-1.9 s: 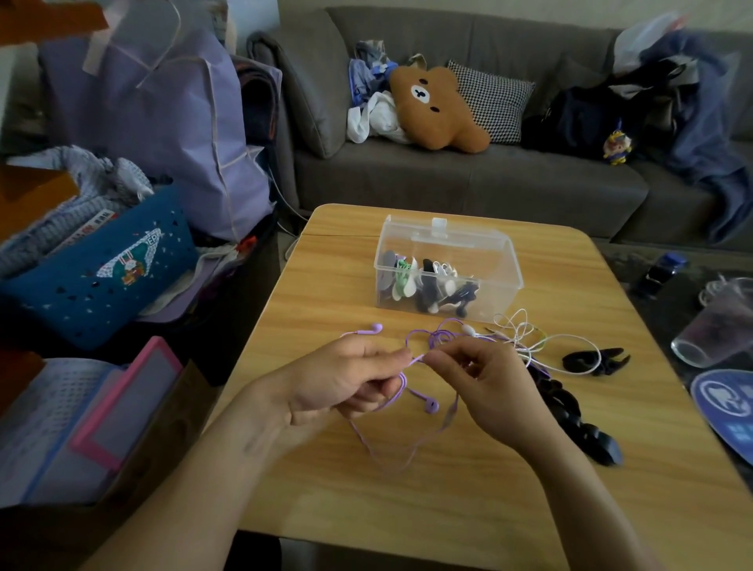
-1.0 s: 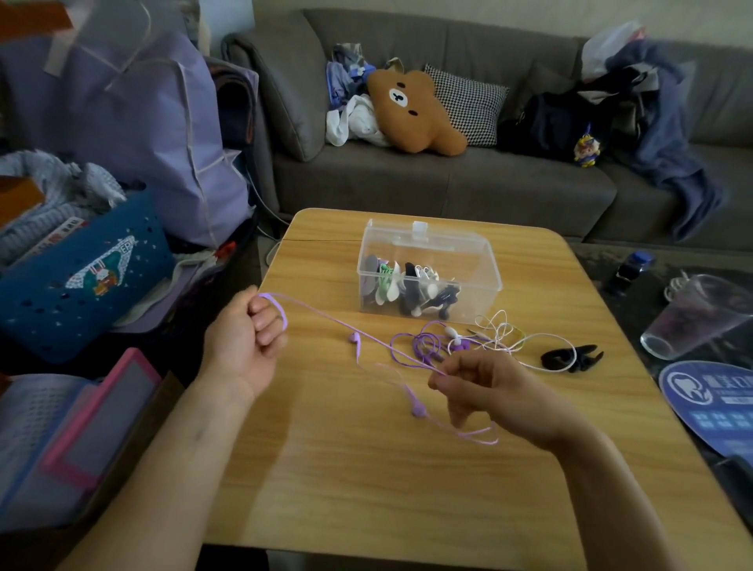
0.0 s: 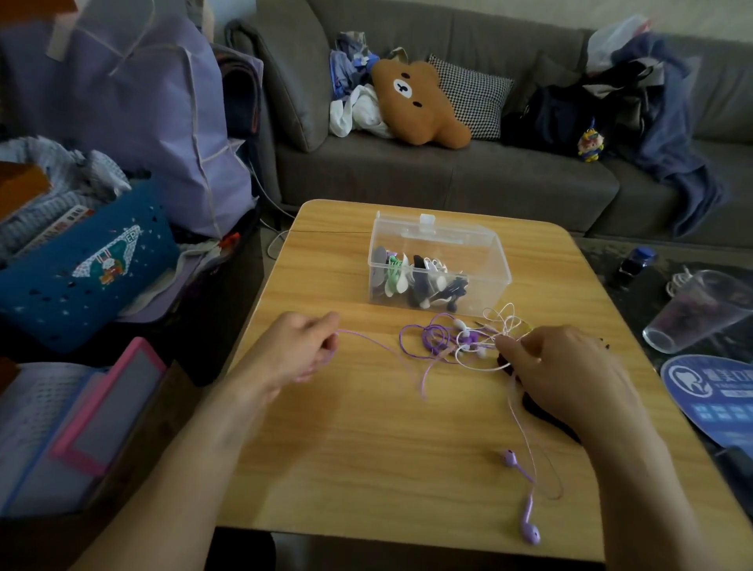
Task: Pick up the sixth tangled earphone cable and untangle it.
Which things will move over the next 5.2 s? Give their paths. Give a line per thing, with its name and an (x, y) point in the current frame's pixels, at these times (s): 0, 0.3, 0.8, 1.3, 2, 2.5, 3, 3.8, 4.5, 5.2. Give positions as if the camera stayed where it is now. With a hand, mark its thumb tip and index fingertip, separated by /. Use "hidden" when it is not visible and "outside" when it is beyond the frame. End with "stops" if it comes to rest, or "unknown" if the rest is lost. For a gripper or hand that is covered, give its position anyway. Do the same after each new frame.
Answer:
light purple earphones: (429, 365) (381, 360) (357, 328) (364, 306) (396, 329) (371, 303) (421, 356) (352, 317) (296, 270) (394, 312)
left hand: (340, 318)/(335, 350) (386, 329)/(368, 368) (344, 307)/(362, 315) (363, 314)/(377, 301) (395, 309)/(390, 333) (389, 325)/(386, 284) (418, 354)/(396, 386) (337, 289)/(352, 304) (270, 257)/(280, 271) (381, 290)/(390, 316)
right hand: (498, 335)/(516, 362) (394, 349)/(393, 347) (387, 362)/(381, 385) (378, 357)/(394, 394) (445, 336)/(429, 356) (403, 373)/(396, 395) (432, 354)/(426, 373) (391, 369)/(378, 389) (404, 371)/(403, 394) (395, 355)/(391, 355)

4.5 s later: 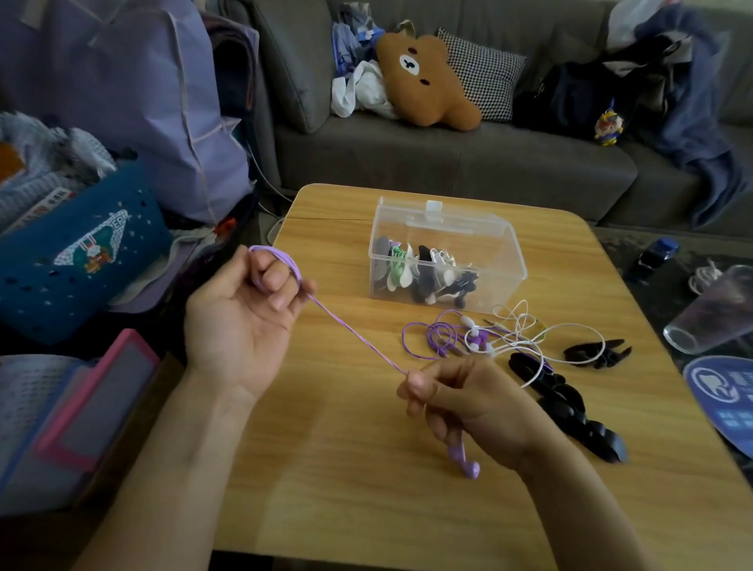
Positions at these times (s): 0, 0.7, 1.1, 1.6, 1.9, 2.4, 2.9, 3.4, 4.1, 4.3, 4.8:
light purple earphones: (285, 265) (397, 314) (351, 305) (366, 290) (392, 347) (370, 339) (359, 333) (386, 346) (390, 336) (437, 358) (389, 351)
left hand: (256, 248)/(266, 266) (382, 289)/(392, 320) (331, 277)/(329, 310) (374, 293)/(389, 285) (422, 344)/(400, 371) (413, 366)/(386, 359) (389, 335)/(353, 358) (377, 301)/(370, 365) (406, 333)/(396, 357) (420, 349)/(404, 396) (394, 324)/(379, 371)
right hand: (406, 380)/(405, 404) (397, 362)/(392, 361) (418, 351)/(406, 374) (377, 376)/(368, 396) (436, 348)/(424, 372) (443, 338)/(442, 402) (442, 355)/(446, 398) (428, 355)/(436, 400) (409, 372)/(388, 367) (424, 363)/(418, 350) (392, 360)/(377, 345)

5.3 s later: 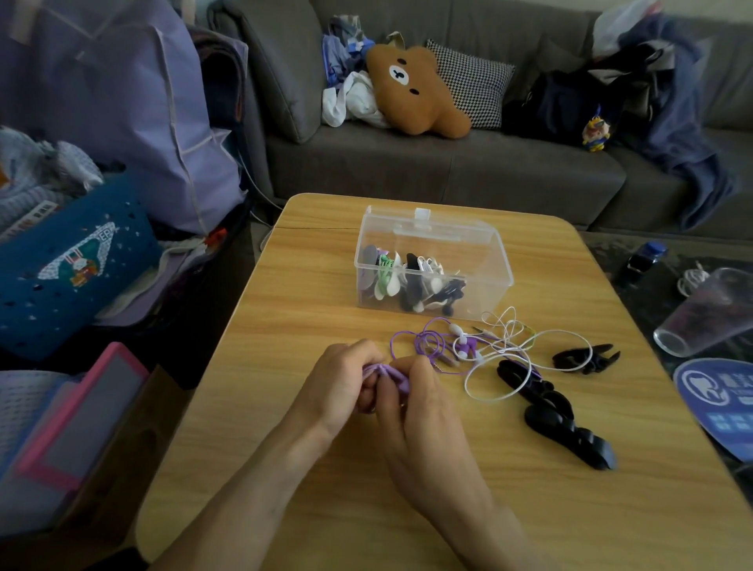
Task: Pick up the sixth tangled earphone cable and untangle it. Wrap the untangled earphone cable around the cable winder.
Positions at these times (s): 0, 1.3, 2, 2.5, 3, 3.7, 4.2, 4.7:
light purple earphones: (387, 374) (558, 417) (493, 354) (486, 336) (439, 360) (429, 377) (439, 381) (459, 356)
black cable winder: (571, 436) (577, 447) (448, 394) (431, 353) (406, 349) (413, 374) (433, 379) (445, 359)
left hand: (382, 351)/(379, 382) (455, 380)/(467, 390) (427, 392)/(431, 386) (436, 364)/(438, 366) (414, 355)/(419, 356) (427, 377)/(429, 376) (445, 389)/(440, 343) (467, 364)/(463, 333)
right hand: (379, 379)/(380, 382) (561, 393)/(571, 429) (507, 346)/(482, 360) (498, 327)/(455, 335) (452, 350)/(421, 360) (436, 363)/(422, 387) (444, 368)/(438, 393) (447, 346)/(427, 359)

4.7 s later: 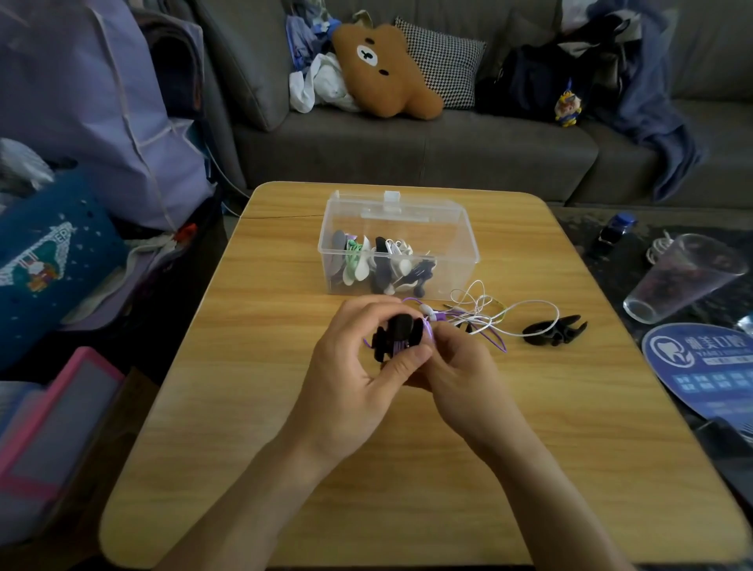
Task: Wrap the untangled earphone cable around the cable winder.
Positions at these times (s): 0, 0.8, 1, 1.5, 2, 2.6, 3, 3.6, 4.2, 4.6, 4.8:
light purple earphones: (421, 334) (392, 356) (393, 367) (375, 361) (376, 350) (381, 341) (391, 349) (384, 339) (377, 345) (389, 362) (388, 375)
black cable winder: (398, 337) (381, 332) (379, 338) (353, 350) (374, 353) (371, 350) (379, 361) (372, 357) (378, 355) (359, 381) (360, 394)
left hand: (427, 342)/(421, 311) (375, 356)/(396, 331) (372, 362)/(394, 340) (378, 362)/(374, 352) (368, 338)/(367, 346) (363, 323)/(366, 339) (380, 342)/(375, 353) (374, 332)/(375, 343) (370, 340)/(369, 349) (393, 326)/(373, 352) (395, 331)/(381, 364)
right hand: (411, 326)/(394, 340) (397, 353)/(403, 358) (394, 362)/(395, 364) (379, 365)/(371, 358) (383, 347)/(375, 344) (386, 340)/(370, 338) (392, 343)/(377, 354) (382, 345)/(374, 337) (376, 370)/(374, 345) (380, 352)/(384, 339) (381, 368)/(386, 366)

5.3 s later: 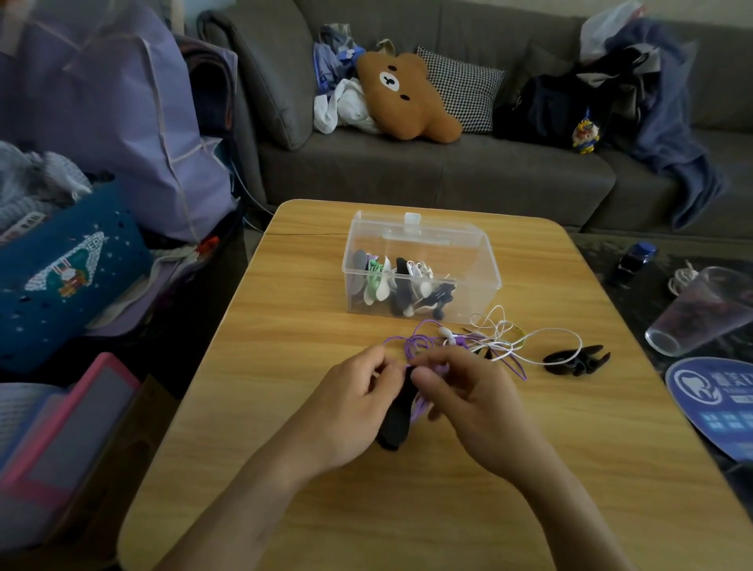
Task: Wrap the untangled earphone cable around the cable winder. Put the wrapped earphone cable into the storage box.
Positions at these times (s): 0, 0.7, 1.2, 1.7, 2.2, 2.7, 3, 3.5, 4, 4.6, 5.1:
light purple earphones: (418, 403) (401, 396) (397, 379) (400, 397) (389, 423) (383, 350) (379, 343) (366, 347) (369, 335) (450, 254) (461, 279)
black cable winder: (398, 412) (388, 399) (385, 374) (387, 386) (382, 411) (370, 357) (372, 354) (354, 355) (357, 343) (454, 262) (466, 274)
left hand: (402, 361)/(402, 389) (413, 349)/(395, 384) (393, 324)/(408, 342) (400, 331)/(418, 372) (411, 368)/(381, 412) (357, 311)/(362, 326) (338, 319)/(353, 322) (322, 314)/(355, 321) (326, 311)/(362, 310) (378, 352)/(381, 354) (404, 375)/(409, 347)
right hand: (413, 370)/(407, 368) (416, 361)/(397, 349) (417, 360)/(410, 347) (415, 368)/(388, 367) (433, 373)/(424, 369) (395, 375)/(390, 365) (398, 365)/(395, 350) (374, 377)/(383, 369) (384, 369)/(383, 361) (467, 245)/(465, 243) (470, 321)/(484, 321)

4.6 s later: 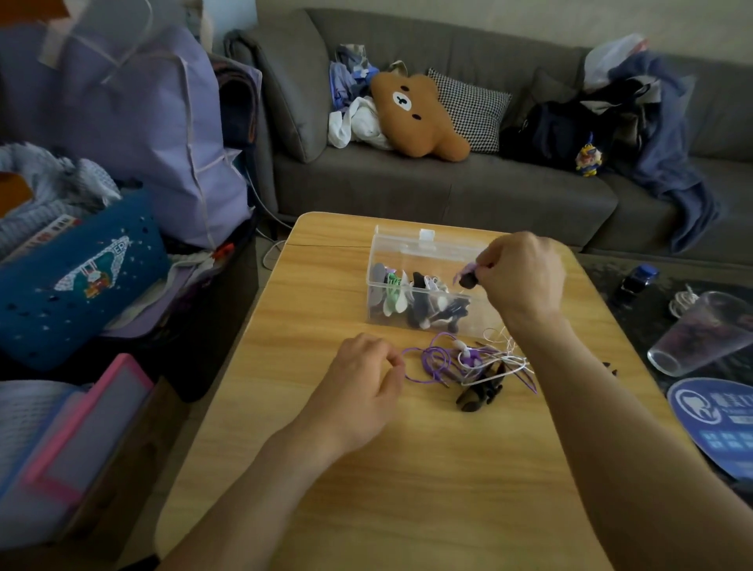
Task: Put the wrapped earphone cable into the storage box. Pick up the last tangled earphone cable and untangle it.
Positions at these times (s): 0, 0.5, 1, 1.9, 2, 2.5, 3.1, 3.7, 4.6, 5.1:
light purple earphones: (467, 271) (478, 296) stops
black cable winder: (471, 279) (484, 291) stops
white earphones: (497, 357) (497, 357) (480, 351) (528, 329) (509, 341) (455, 360) (433, 385) (459, 373) (423, 369) (409, 359)
left hand: (401, 362)/(403, 363) (424, 385)/(428, 358) (434, 417)/(442, 341) (394, 369)/(376, 312) (425, 388)/(423, 315) (408, 350)/(417, 346) (347, 307)/(350, 320) (452, 385)/(451, 340) (319, 282)/(336, 337) (343, 313)/(293, 349)
right hand: (484, 263)/(482, 261) (487, 336)/(499, 336) (440, 405)/(438, 374) (532, 330)/(549, 342) (510, 334)/(528, 347) (455, 362)/(469, 361) (455, 408)/(457, 408) (462, 365)/(436, 360) (482, 397)/(481, 414) (535, 367)/(530, 313)

